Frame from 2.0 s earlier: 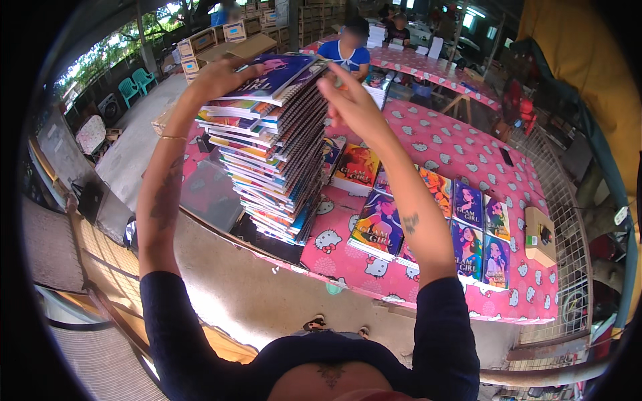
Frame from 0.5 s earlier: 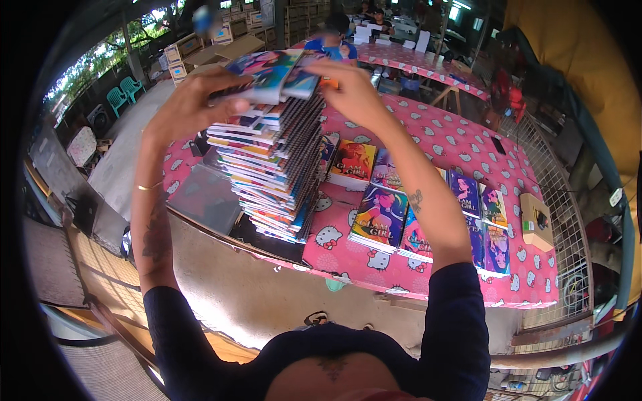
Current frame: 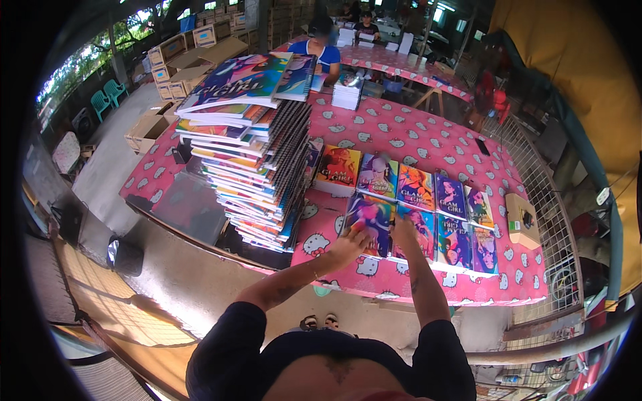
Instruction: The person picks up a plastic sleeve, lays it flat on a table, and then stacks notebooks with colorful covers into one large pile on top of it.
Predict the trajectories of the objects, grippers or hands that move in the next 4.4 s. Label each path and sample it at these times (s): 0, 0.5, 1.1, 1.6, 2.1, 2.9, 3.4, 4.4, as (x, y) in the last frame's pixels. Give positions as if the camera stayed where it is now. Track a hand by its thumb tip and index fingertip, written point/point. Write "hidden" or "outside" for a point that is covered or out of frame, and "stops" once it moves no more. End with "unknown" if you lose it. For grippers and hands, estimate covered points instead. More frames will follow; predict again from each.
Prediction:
purple and yellow Glam Girl notebook: (369, 223) (78, 76) (246, 83) (246, 83) hidden hidden hidden hidden
blue and pink Glam Girl notebook: (417, 233) (420, 30) (308, 110) (308, 110) (308, 110) hidden hidden hidden
yellow and red Glam Girl notebook: (338, 165) (338, 165) (339, 166) outside (244, 92) hidden hidden hidden
maroon and orange Glam Girl notebook: (313, 158) (313, 158) hidden hidden (249, 38) (244, 69) stops
right hand: (391, 226)/(397, 212) (419, 63)/(421, 40) (324, 187)/(326, 171) (385, 29)/(392, 26) (328, 61)/(300, 47) (377, 40)/(353, 31) (335, 32)/(288, 42) (354, 160)/(366, 146)

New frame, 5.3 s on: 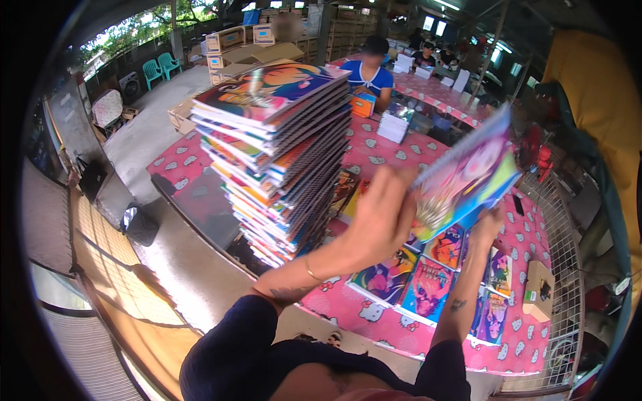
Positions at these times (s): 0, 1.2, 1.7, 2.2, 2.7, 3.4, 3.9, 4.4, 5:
lavender and green Glam Girl notebook: (461, 172) (260, 70) (260, 70) hidden hidden hidden hidden hidden hidden
dark purple Glam Girl notebook: hidden (452, 250) (461, 167) (265, 14) (271, 38) (278, 65) (278, 65) hidden hidden
yellow and green Glam Girl notebook: (500, 271) (505, 273) (518, 216) (265, 98) hidden hidden hidden hidden hidden
teal and navy Glam Girl notebook: (464, 304) (464, 304) (464, 304) (464, 304) (464, 304) (322, 295) (236, 19) hidden hidden
lilac and blue Glam Girl notebook: (491, 317) (491, 317) (491, 317) (491, 317) (491, 317) (499, 322) (325, 34) hidden hidden
purple and yellow Glam Girl notebook: (383, 276) (383, 276) (383, 276) (383, 276) (383, 276) (383, 276) (383, 276) (383, 276) (387, 166)
blue and pink Glam Girl notebook: (428, 288) (428, 288) (428, 288) (428, 288) (428, 288) (428, 288) (428, 288) (428, 288) (564, 121)
left hand: (409, 191)/(411, 170) (445, 255)/(441, 239) (452, 196)/(450, 174) (238, 20)/(231, 15) (449, 326)/(469, 303) (235, 260)/(247, 215) outside (375, 301)/(399, 278) (209, 148)/(251, 114)
right hand: (482, 204)/(487, 193) (479, 265)/(485, 264) (520, 232)/(525, 226) (361, 86)/(344, 58) (477, 296)/(487, 290) (527, 278)/(533, 266) (400, 37)/(401, 37) (409, 314)/(428, 290) (554, 137)/(557, 114)

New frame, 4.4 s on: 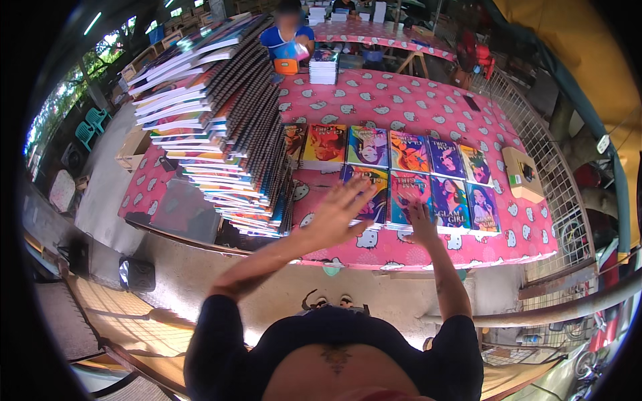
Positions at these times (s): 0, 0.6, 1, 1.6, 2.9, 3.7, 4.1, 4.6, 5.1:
purple and yellow Glam Girl notebook: (365, 193) (306, 73) (185, 55) (167, 58) (167, 58) hidden hidden hidden hidden
blue and pink Glam Girl notebook: (409, 197) outside (247, 25) stops
yellow and red Glam Girl notebook: (325, 143) (325, 143) (325, 143) (325, 143) (425, 31) (243, 18) hidden hidden hidden
maroon and orange Glam Girl notebook: (294, 142) (294, 142) (294, 142) (294, 142) (365, 137) (112, 47) (184, 31) stops
left hand: (362, 218)/(372, 185) (161, 86)/(185, 64) (199, 10)/(191, 3) (363, 187)/(358, 164) (353, 122)/(354, 118) unknown
right hand: (406, 230)/(414, 201) outside outside (431, 194)/(442, 180) (459, 54)/(456, 48) outside outside/(285, 0) outside/(251, 8) outside/(234, 9)

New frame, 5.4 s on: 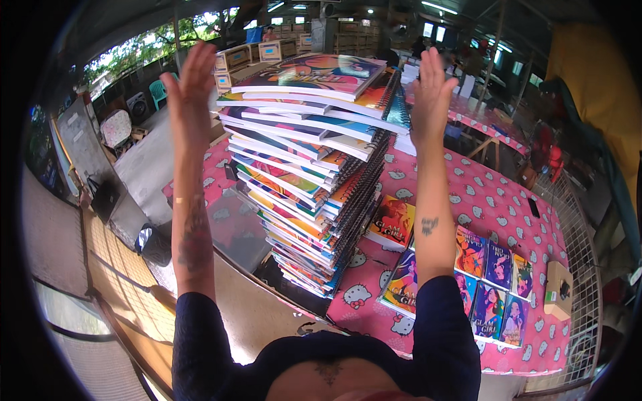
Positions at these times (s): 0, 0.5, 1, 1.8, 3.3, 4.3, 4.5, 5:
orange Glam Girl notebook: (469, 252) (469, 252) (469, 252) (469, 252) (482, 249) (318, 71) (344, 76) (376, 75)
lavender and green Glam Girl notebook: (456, 246) (456, 246) (456, 246) hidden (448, 236) (248, 306) (131, 74) (273, 64)
left hand: (176, 78)/(215, 45) (216, 152)/(258, 141) (217, 137)/(250, 130) (323, 229)/(292, 148) (430, 241)/(422, 229) (190, 209)/(191, 183) (230, 10)/outside (330, 33)/(331, 41)
right hand: (453, 79)/(419, 50) (391, 113)/(385, 54) (360, 169)/(385, 104) (389, 80)/(371, 77) (487, 252)/(497, 239) (345, 58)/(346, 60) (370, 55)/(363, 61) (389, 45)/(376, 55)

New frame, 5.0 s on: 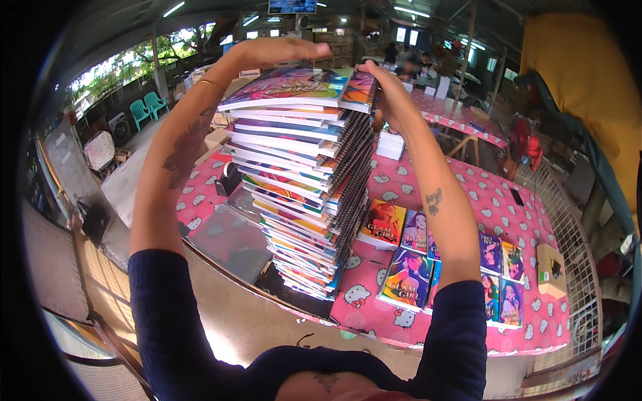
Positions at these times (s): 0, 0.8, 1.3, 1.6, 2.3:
left hand: (318, 53)/(316, 58) (321, 149)/(302, 89) (222, 83)/(271, 64) (209, 90)/(257, 69) (376, 298)/(379, 271)
right hand: (370, 61)/(357, 69) (377, 66)/(357, 71) (364, 110)/(370, 67) (362, 122)/(381, 79) (464, 258)/(480, 252)

